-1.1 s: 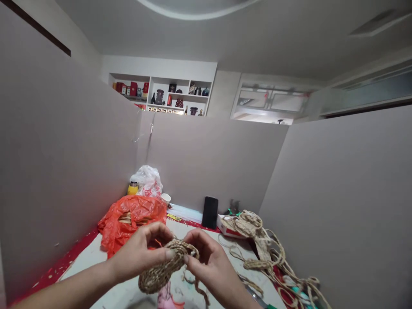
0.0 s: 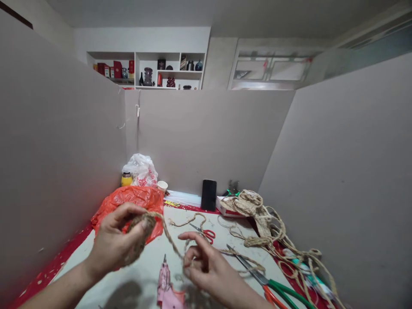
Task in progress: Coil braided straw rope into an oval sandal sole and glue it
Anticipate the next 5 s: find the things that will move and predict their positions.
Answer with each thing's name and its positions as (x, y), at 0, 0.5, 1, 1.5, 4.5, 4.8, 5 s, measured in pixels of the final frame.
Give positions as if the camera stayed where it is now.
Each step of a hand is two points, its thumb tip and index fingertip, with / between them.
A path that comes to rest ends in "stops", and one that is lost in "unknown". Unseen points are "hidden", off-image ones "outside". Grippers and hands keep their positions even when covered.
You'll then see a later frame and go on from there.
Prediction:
coiled straw sandal sole: (136, 238) (114, 214) (127, 233) (143, 253) (171, 253) stops
braided straw rope: (175, 246) (198, 188) (187, 207) (173, 231) (215, 237) stops
left hand: (147, 222)/(144, 217) (124, 195)/(122, 194) (140, 209)/(138, 208) (156, 236)/(159, 232) (159, 237)/(158, 219) (166, 235)/(168, 238) (166, 236)/(168, 238)
right hand: (189, 269)/(182, 240) (234, 185)/(231, 177) unknown

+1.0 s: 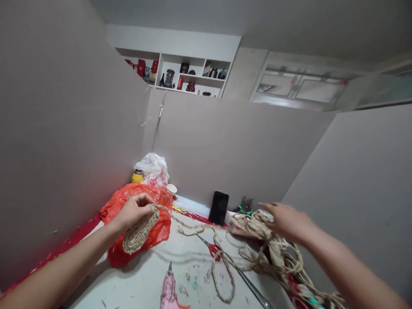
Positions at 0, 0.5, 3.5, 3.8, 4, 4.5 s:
coiled straw sandal sole: (140, 230) (157, 254) (185, 260) (184, 260) (184, 261) (184, 265)
braided straw rope: (203, 215) (187, 237) (232, 253) stops
left hand: (156, 208)/(154, 207) (171, 239)/(174, 236) (174, 242)/(173, 222) (181, 240)/(182, 244) (180, 241)/(181, 244) (181, 244)/(182, 247)

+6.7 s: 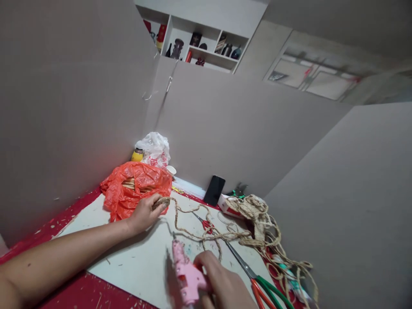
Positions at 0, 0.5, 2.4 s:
coiled straw sandal sole: (160, 204) (157, 219) (166, 235)
pink hot glue gun: (187, 273) (206, 249) hidden
left hand: (165, 205)/(161, 210) (170, 203)/(169, 200) (179, 224)/(176, 223)
right hand: (206, 287)/(196, 276) (193, 250)/(183, 255) unknown

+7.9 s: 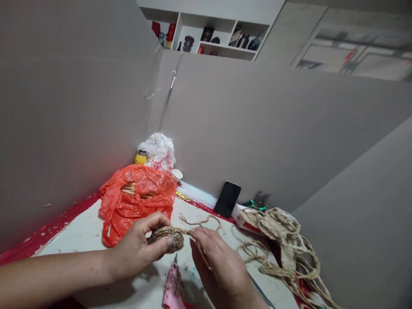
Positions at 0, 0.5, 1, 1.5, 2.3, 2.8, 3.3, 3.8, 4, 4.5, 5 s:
coiled straw sandal sole: (166, 240) (166, 238) (166, 246) (163, 251) (189, 240) (196, 235) (200, 246) (196, 240) (202, 237) stops
braided straw rope: (198, 246) (188, 241) (186, 242) (187, 247) (205, 221) (216, 225) (211, 229) (268, 261) stops
left hand: (174, 239)/(169, 239) (172, 238)/(176, 228) (173, 236)/(175, 228) (174, 231)/(172, 224) (199, 208)/(187, 200) (206, 203)/(193, 195) (205, 208)/(195, 202) (199, 205)/(194, 201) (206, 214)/(201, 199) (215, 224)/(215, 220) (215, 222)/(213, 224)
right hand: (197, 246)/(189, 234) (194, 243)/(185, 245) (192, 241)/(186, 252) (188, 248)/(179, 244) (210, 223)/(209, 226) (226, 225)/(215, 217) (217, 232)/(205, 218) (202, 245)/(206, 214) (208, 240)/(211, 212) (213, 244)/(218, 215) (214, 253)/(218, 228)

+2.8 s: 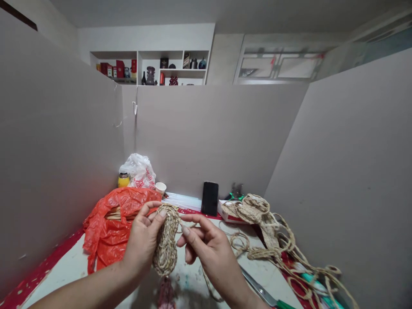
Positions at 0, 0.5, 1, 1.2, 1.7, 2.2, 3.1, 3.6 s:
coiled straw sandal sole: (165, 240) (170, 249) (169, 246) (173, 241) (173, 243) (169, 243) (167, 242) (161, 232)
braided straw rope: (188, 227) (187, 233) (232, 247) stops
left hand: (168, 210)/(162, 206) (169, 214)/(164, 212) (165, 213)/(163, 211) (169, 219)/(167, 208) (178, 226)/(181, 223) (176, 224)/(178, 226) (172, 224)/(174, 221) (168, 212)/(172, 214)
right hand: (183, 225)/(180, 221) (182, 233)/(177, 224) (177, 250)/(176, 220) (181, 243)/(182, 217) (183, 245)/(188, 218) (184, 253)/(183, 229) (176, 262)/(177, 227) (180, 263)/(177, 225)

